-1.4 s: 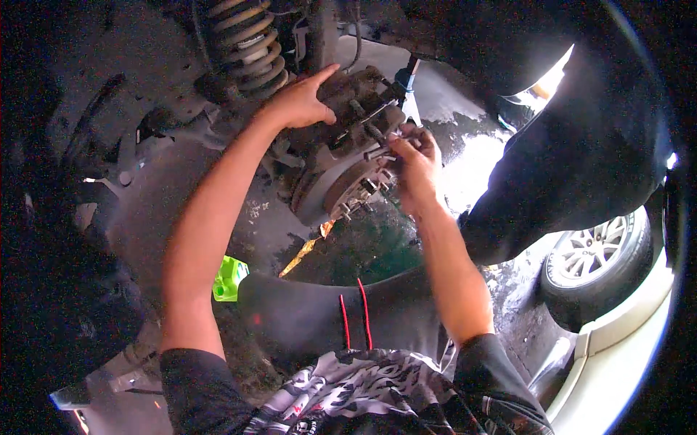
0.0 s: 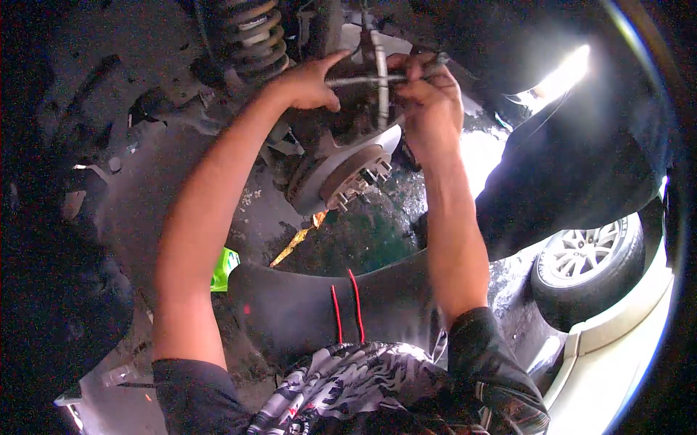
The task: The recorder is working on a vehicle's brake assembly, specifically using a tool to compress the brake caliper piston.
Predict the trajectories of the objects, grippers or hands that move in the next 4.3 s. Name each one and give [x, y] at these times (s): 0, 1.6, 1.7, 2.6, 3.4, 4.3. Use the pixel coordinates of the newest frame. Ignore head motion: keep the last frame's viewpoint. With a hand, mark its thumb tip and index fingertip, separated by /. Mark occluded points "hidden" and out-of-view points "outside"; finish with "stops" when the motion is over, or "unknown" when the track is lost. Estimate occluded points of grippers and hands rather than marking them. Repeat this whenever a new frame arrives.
metal cross-shaped socket wrench: [382, 79] [473, 211] [466, 220] [411, 249] [401, 248] [386, 235]
left hand: [334, 110]/[348, 51] [335, 74]/[345, 54] [331, 73]/[342, 54] [334, 92]/[331, 42] [210, 206]/[232, 173] [245, 281]/[268, 259]
right hand: [402, 84]/[402, 70] [467, 182]/[469, 169] [460, 194]/[461, 186] [407, 232]/[405, 239] [397, 231]/[399, 240] [382, 223]/[387, 228]

